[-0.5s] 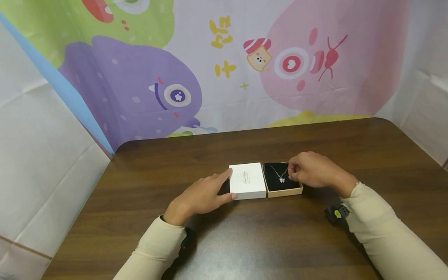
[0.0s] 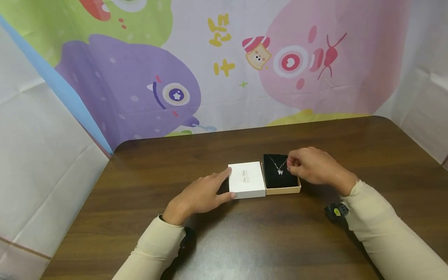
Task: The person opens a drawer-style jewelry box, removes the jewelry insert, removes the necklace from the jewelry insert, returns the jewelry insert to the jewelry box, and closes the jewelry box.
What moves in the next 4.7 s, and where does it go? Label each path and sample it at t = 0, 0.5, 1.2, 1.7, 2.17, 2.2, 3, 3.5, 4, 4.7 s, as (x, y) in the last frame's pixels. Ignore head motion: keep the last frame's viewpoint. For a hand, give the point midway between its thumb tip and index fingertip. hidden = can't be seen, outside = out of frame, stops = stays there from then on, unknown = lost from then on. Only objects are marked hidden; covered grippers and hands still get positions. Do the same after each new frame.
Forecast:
black foam jewelry insert: (281, 171) (280, 163) (278, 155) (275, 151) (275, 144) (275, 143) (271, 140) (269, 139) (263, 143) (258, 147)
silver butterfly pendant necklace: (280, 170) (279, 163) (278, 157) (275, 155) (275, 149) (275, 149) (271, 146) (269, 145) (263, 149) (257, 153)
right hand: (284, 167) (282, 161) (282, 154) (281, 151) (283, 146) (283, 146) (280, 144) (279, 143) (274, 147) (268, 152)

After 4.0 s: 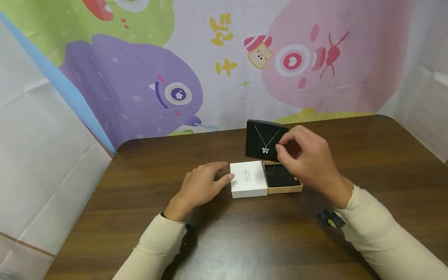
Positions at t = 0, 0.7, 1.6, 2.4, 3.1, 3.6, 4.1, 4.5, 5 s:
black foam jewelry insert: (265, 142) (260, 146) (253, 153) (248, 157) (247, 159) (247, 161) (248, 165) (249, 168) (249, 175)
silver butterfly pendant necklace: (265, 148) (259, 152) (253, 158) (246, 162) stops
left hand: (229, 168) (232, 161) (242, 165) stops
right hand: (276, 146) (270, 151) (264, 156) (258, 161) (258, 164) (259, 165) (260, 166) (260, 166) (259, 170)

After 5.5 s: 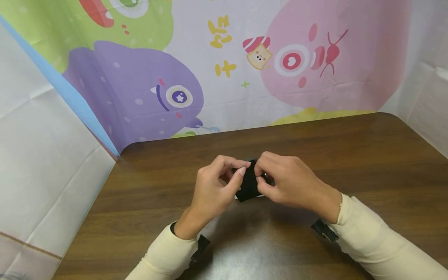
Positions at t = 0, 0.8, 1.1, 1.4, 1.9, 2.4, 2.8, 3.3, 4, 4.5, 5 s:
silver butterfly pendant necklace: (245, 166) (239, 164) (236, 162) (230, 159) (223, 156) (219, 155) (214, 155) (211, 156) (205, 157) stops
left hand: (239, 166) (234, 164) (231, 162) (227, 160) (220, 157) (212, 156) (208, 155) (203, 153) (194, 150) (187, 147) (181, 144)

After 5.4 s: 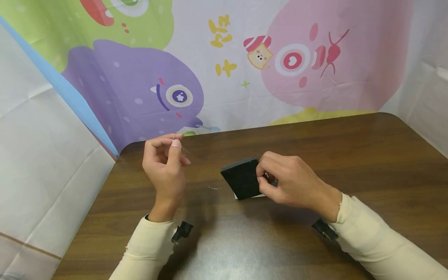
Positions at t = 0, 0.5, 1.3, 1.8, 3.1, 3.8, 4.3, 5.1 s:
silver butterfly pendant necklace: (196, 159) (193, 158) (195, 160) (195, 168) (200, 183) stops
left hand: (175, 142) (174, 141) (177, 142) (180, 142) (183, 147) (187, 152) (190, 153) (193, 158)

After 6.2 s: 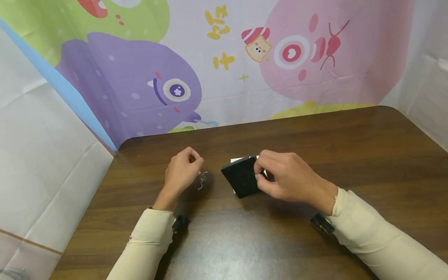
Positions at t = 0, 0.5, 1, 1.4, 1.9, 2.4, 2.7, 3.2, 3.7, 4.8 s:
black foam jewelry insert: (243, 177) (242, 177) (242, 178) (242, 179) (242, 179) (242, 179) (243, 179) (243, 178) (245, 174) (252, 166)
left hand: (199, 159) (201, 162) (200, 166) (200, 168) (202, 170) (203, 170) (204, 171) (205, 167) (209, 168) (221, 173)
right hand: (257, 173) (257, 173) (256, 173) (256, 174) (256, 174) (256, 174) (255, 174) (256, 174) (259, 170) (263, 163)

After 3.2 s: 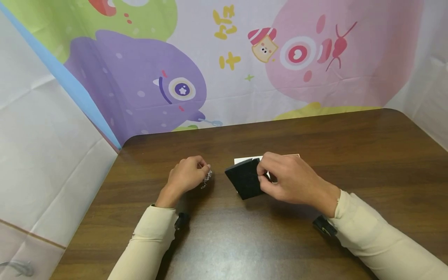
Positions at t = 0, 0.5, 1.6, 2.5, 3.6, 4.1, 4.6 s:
black foam jewelry insert: (246, 178) (249, 174) (256, 166) (258, 163) (261, 162) (263, 161) (265, 160)
left hand: (208, 166) (213, 167) (224, 172) (230, 177) (233, 180) stops
right hand: (260, 174) (263, 171) (267, 163) (269, 161) (271, 159) (273, 158) (276, 157)

